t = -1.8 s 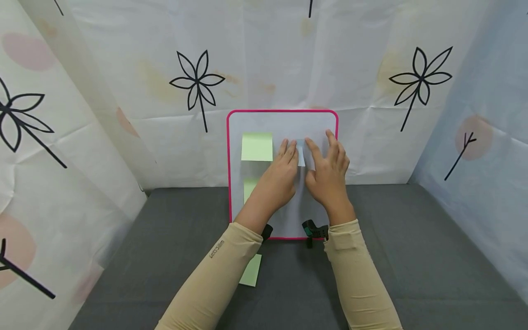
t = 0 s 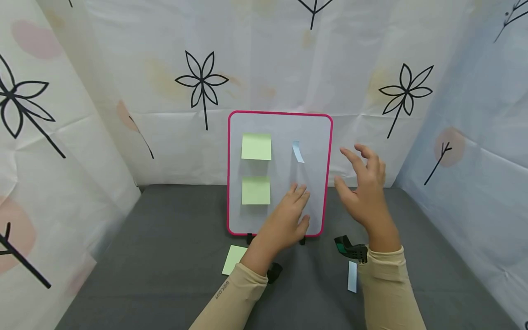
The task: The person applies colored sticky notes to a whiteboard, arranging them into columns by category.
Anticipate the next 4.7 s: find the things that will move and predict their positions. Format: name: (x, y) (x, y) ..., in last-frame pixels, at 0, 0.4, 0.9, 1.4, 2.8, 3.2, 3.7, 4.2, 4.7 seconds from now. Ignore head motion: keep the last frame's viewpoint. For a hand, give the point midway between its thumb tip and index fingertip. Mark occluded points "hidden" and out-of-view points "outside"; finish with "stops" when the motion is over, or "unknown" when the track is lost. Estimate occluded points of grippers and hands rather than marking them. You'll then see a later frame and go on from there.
left hand: (308, 206) (311, 211) (313, 212) (313, 213) (318, 220) (327, 229) (337, 244) (344, 256) (345, 267)
right hand: (339, 164) (340, 169) (347, 175) (347, 190) (348, 225) (349, 233) (349, 246) (349, 259) (351, 270)

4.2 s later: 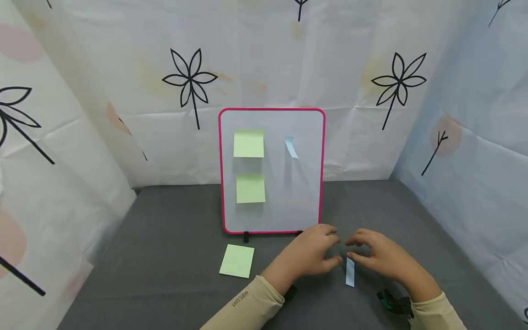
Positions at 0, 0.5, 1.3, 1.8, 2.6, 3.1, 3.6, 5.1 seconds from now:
left hand: (340, 251) (342, 262) (348, 273) (347, 280) (344, 279) (342, 274) (342, 272) (351, 277)
right hand: (345, 254) (348, 265) (352, 275) (349, 275) (349, 275) (348, 272) (349, 271) (361, 259)

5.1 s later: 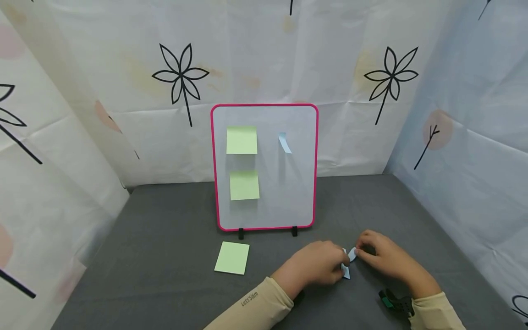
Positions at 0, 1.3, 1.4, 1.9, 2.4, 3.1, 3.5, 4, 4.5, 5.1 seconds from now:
narrow light blue sticky note: (352, 254) (352, 253) (352, 253) (351, 253) (351, 252) (352, 248) (352, 247) (353, 245) (356, 231) (339, 217)
left hand: (344, 272) (342, 281) (343, 280) (339, 280) (337, 279) (338, 277) (337, 278) (336, 278) (336, 280) (341, 270)
right hand: (354, 254) (356, 252) (356, 253) (355, 252) (356, 251) (358, 246) (360, 243) (363, 240) (368, 231) (351, 222)

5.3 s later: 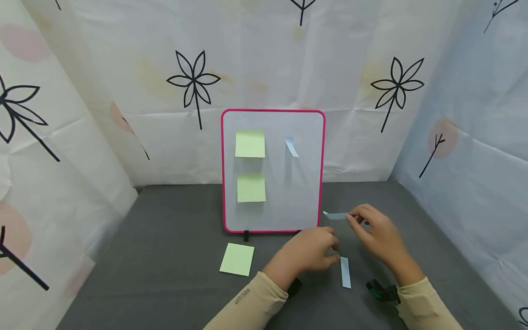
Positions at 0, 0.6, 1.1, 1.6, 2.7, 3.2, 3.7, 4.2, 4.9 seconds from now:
narrow light blue sticky note: (336, 215) (311, 194) (297, 177) (292, 175) (287, 183) stops
left hand: (337, 259) (299, 216) (287, 194) stops
right hand: (348, 220) (323, 199) (307, 181) (301, 179) (291, 195) (292, 196) (295, 181) stops

